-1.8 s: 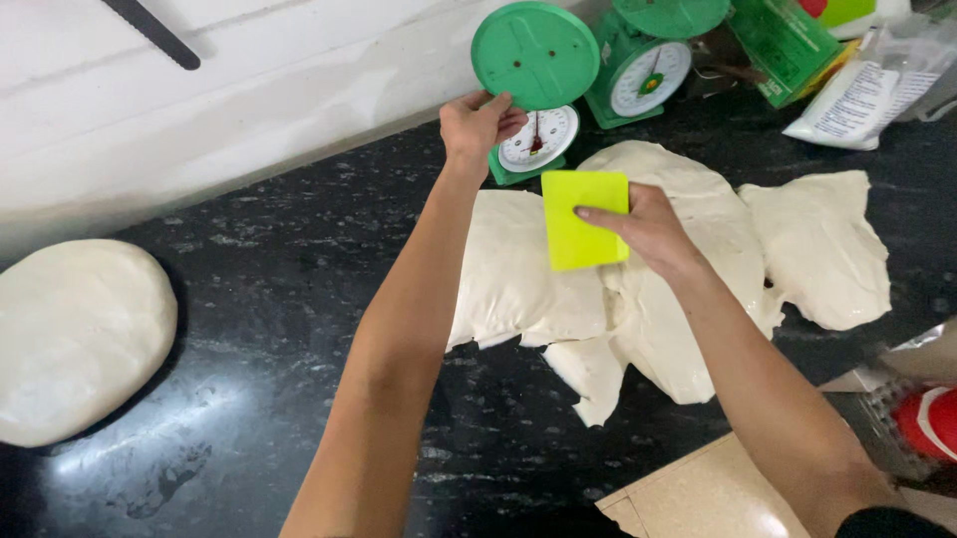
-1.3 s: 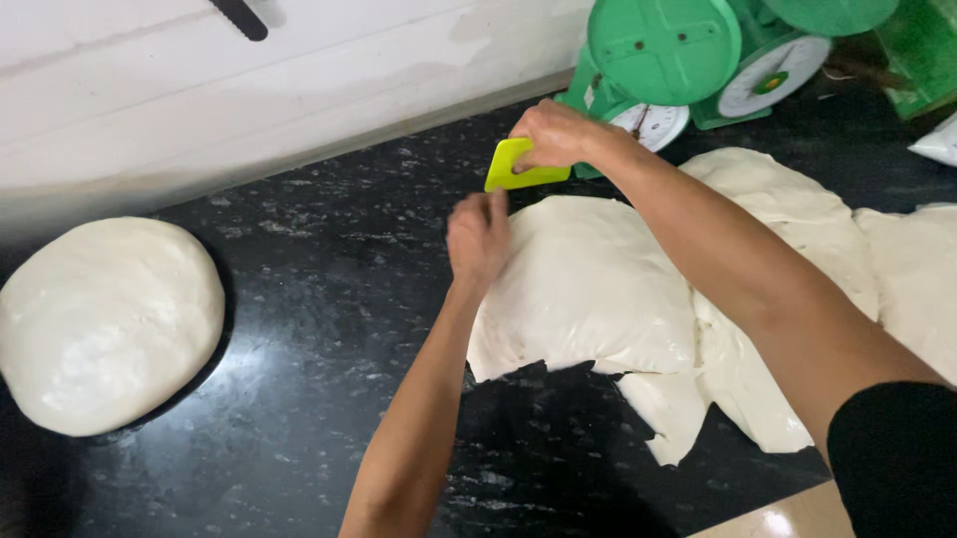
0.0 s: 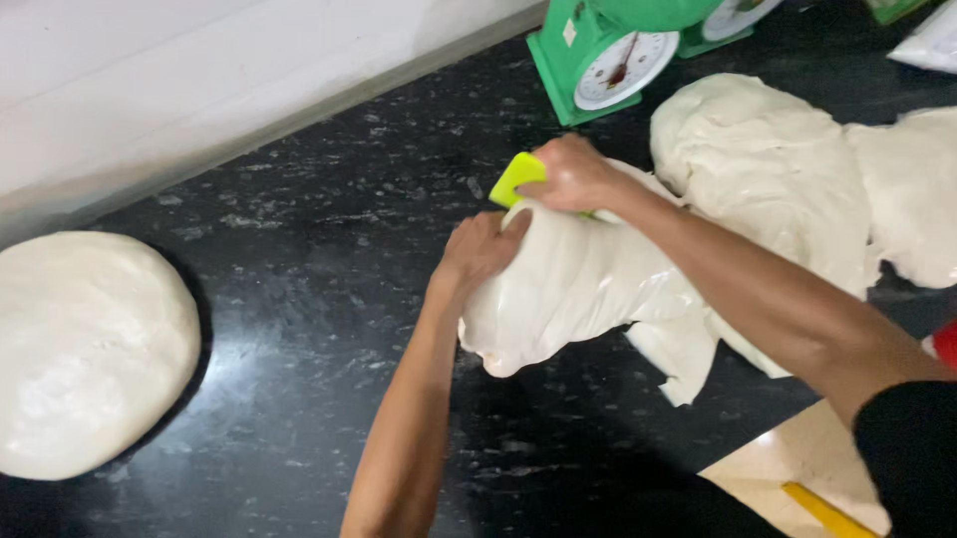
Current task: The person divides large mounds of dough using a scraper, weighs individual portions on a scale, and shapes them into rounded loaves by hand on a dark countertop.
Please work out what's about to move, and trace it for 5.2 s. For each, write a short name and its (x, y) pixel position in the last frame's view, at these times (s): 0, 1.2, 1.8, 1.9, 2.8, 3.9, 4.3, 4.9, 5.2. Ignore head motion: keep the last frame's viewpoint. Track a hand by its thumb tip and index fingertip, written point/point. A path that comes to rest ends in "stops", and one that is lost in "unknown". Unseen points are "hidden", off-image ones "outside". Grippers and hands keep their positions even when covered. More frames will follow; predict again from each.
lime green dough scraper: (522, 182) (543, 208) (503, 294) (443, 299) (509, 298) (557, 291) stops
large white dough portion: (541, 287) (496, 327) (448, 373) (400, 393) (391, 376) (431, 365) (592, 112) outside outside
left hand: (525, 220)/(509, 239) (496, 276)/(465, 244) (460, 328)/(436, 314) (395, 338)/(375, 326) (337, 342)/(323, 303) (368, 365)/(365, 315) (611, 45)/(546, 6) outside outside
right hand: (521, 198)/(539, 189) (545, 206)/(560, 215) (490, 311)/(491, 302) (447, 305)/(460, 301) (510, 270)/(548, 236) (472, 355)/(475, 296) (741, 36)/(682, 2) outside outside

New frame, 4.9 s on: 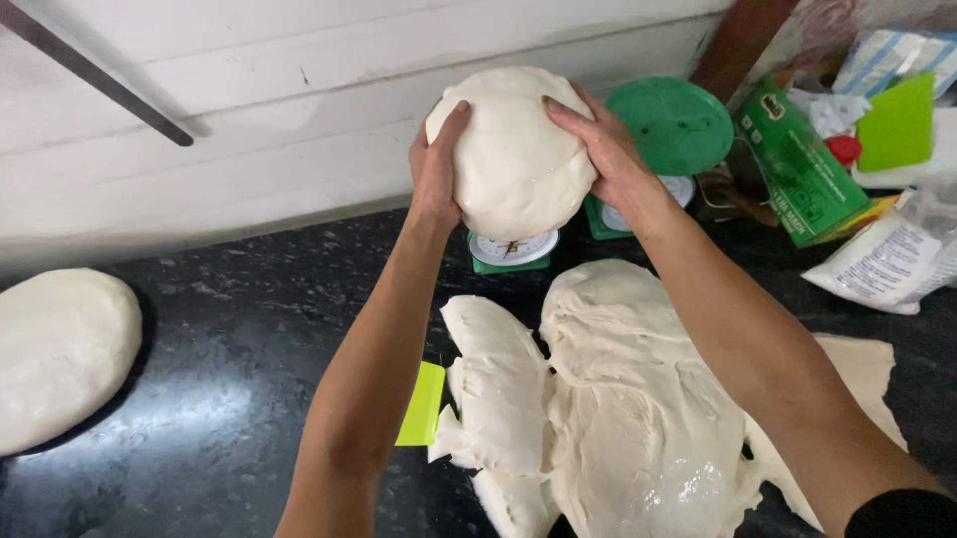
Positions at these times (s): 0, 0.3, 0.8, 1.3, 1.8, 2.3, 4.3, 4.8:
lime green dough scraper: (422, 403) (422, 403) (422, 403) (390, 396) (496, 485) (478, 515) (596, 391) (433, 406)
large white dough portion: (511, 152) (512, 163) (510, 185) stops
small white dough scrap: (520, 516) (520, 516) (520, 516) (520, 516) (506, 508) (513, 527) hidden (346, 346)
left hand: (465, 108)/(458, 103) (468, 123)/(445, 114) (407, 222)/(389, 216) (377, 376)/(361, 356) (467, 516)/(456, 488) outside/(492, 528) unknown
right hand: (550, 106)/(554, 83) (548, 117)/(566, 84) (641, 178)/(657, 137) (443, 395)/(444, 364) (506, 486)/(516, 464) (490, 515)/(493, 502) (589, 373)/(586, 358) (436, 395)/(453, 376)

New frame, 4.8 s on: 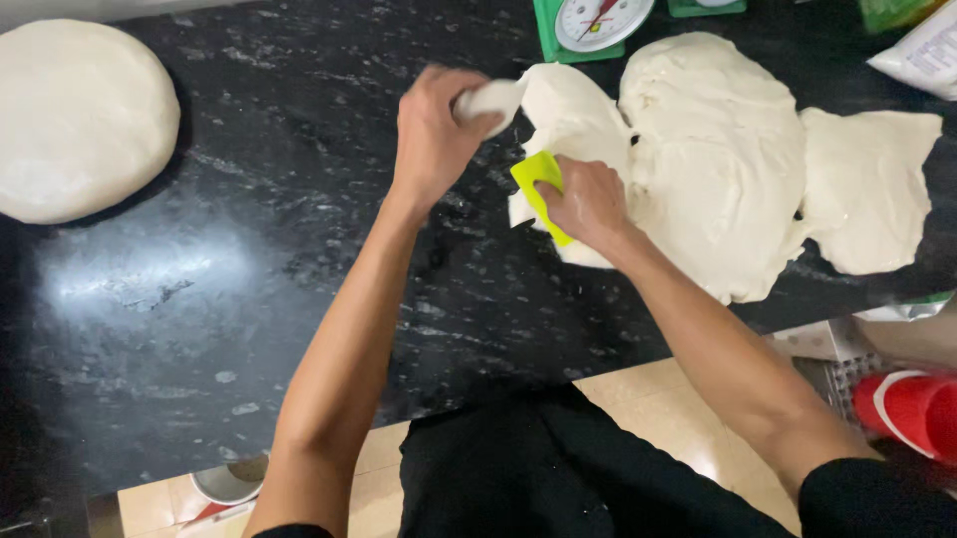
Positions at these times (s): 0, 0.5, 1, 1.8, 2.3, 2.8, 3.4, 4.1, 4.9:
lime green dough scraper: (541, 194) (448, 231) (634, 123) (634, 123) (634, 123) (634, 123) (634, 123) (634, 123) hidden
large white dough portion: outside outside outside outside (433, 107) (404, 227) (408, 218) (410, 203) (91, 345)
small white dough scrap: (490, 103) (425, 260) (444, 242) hidden hidden hidden hidden hidden hidden
left hand: (502, 117)/(489, 83) (432, 257)/(426, 224) outside outside (375, 109)/(343, 97) (371, 182)/(338, 204) (368, 149)/(353, 179) (363, 186)/(352, 215) (38, 348)/(52, 346)
right hand: (538, 188)/(552, 172) (452, 209)/(464, 201) (728, 4)/outside outside (503, 70)/(494, 46) (444, 165)/(471, 157) (384, 140)/(399, 131) (448, 156)/(464, 146) (110, 260)/(144, 237)

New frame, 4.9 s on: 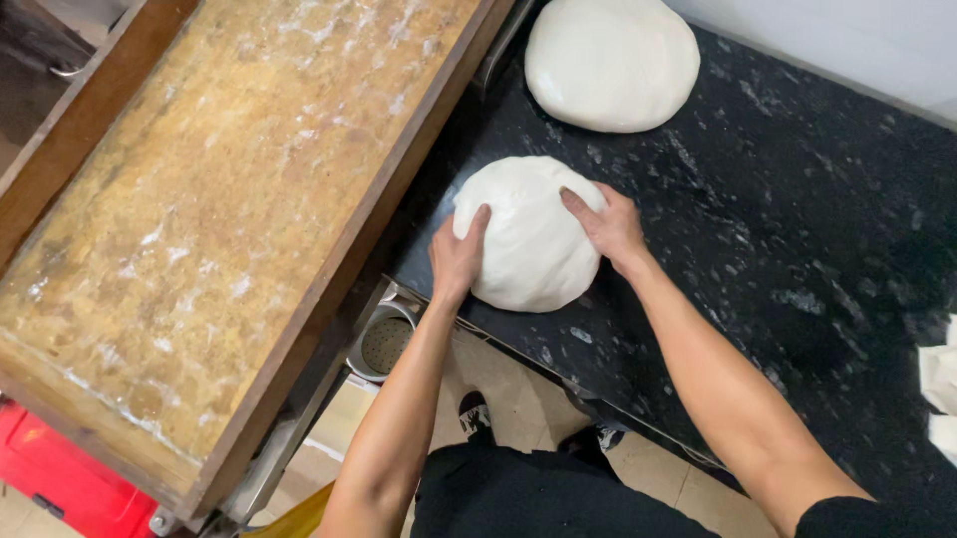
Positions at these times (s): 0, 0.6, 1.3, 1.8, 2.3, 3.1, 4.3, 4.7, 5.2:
large white dough portion: (528, 233) (528, 221) (534, 222) (524, 236) (515, 229) (530, 232) (523, 244) (517, 260) (513, 249)
left hand: (490, 207)/(472, 208) (518, 208)/(488, 173) (480, 226)/(445, 195) (512, 192)/(487, 156) (583, 213)/(543, 166) (530, 260)/(504, 222) (515, 185)/(503, 149) (525, 177)/(516, 139) (490, 146)/(495, 121)
right hand: (571, 189)/(579, 187) (497, 215)/(509, 153) (453, 178)/(461, 142) (507, 170)/(506, 130) (529, 198)/(533, 145) (531, 256)/(545, 213) (504, 212)/(513, 167) (513, 196)/(523, 155) (524, 200)/(538, 168)

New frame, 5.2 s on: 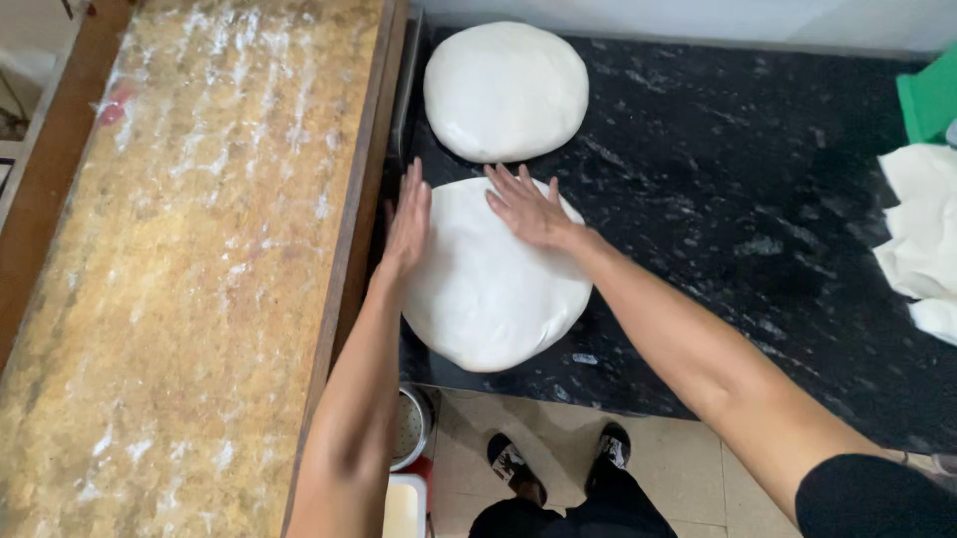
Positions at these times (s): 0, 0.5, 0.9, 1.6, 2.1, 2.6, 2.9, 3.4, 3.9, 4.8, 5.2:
large white dough portion: (496, 273) (474, 268) (605, 255) stops
medium white dough portion: (921, 224) (921, 224) (921, 224) outside outside outside outside outside outside outside (947, 296)
left hand: (433, 187)/(425, 160) (467, 276)/(450, 237) (764, 249)/(742, 202) outside/(929, 175) outside/(918, 176) outside outside outside outside outside outside
right hand: (487, 224)/(485, 187) (685, 215)/(714, 183) outside outside outside (927, 220)/(899, 218) outside (943, 233)/(923, 224) outside outside outside

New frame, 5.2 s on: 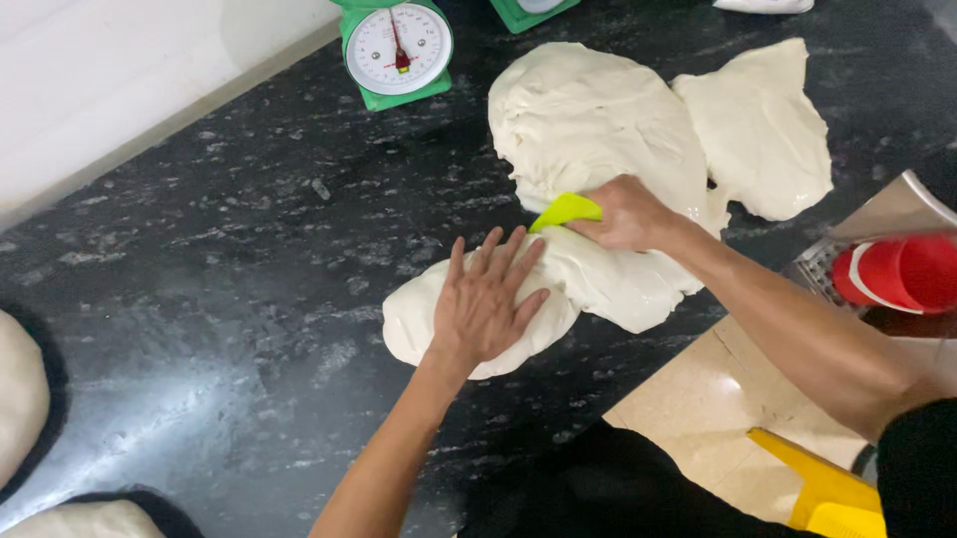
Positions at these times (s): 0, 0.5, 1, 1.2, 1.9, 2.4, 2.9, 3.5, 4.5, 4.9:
lime green dough scraper: (567, 212) (647, 238) (531, 260) (435, 230) (387, 334) (442, 252) stops
medium white dough portion: (481, 306) (470, 307) (454, 316) (387, 320) (321, 337) (313, 327) (346, 371) (360, 385) (359, 347) (372, 366)
left hand: (541, 291)/(537, 238) (517, 296)/(510, 245) (512, 336)/(501, 270) (410, 307)/(381, 260) (294, 329)/(263, 306) (257, 255)/(264, 246) (221, 343)/(239, 329) (258, 375)/(290, 376) (249, 335)/(264, 307) (261, 336)/(295, 320)
right hand: (567, 227)/(561, 218) (636, 221)/(649, 228) (530, 275)/(532, 276) (444, 235)/(456, 234) (381, 313)/(384, 285) (320, 277)/(361, 227) (327, 297)/(364, 288) (329, 310)/(350, 301) (357, 262)/(362, 232) (361, 280)/(366, 270)

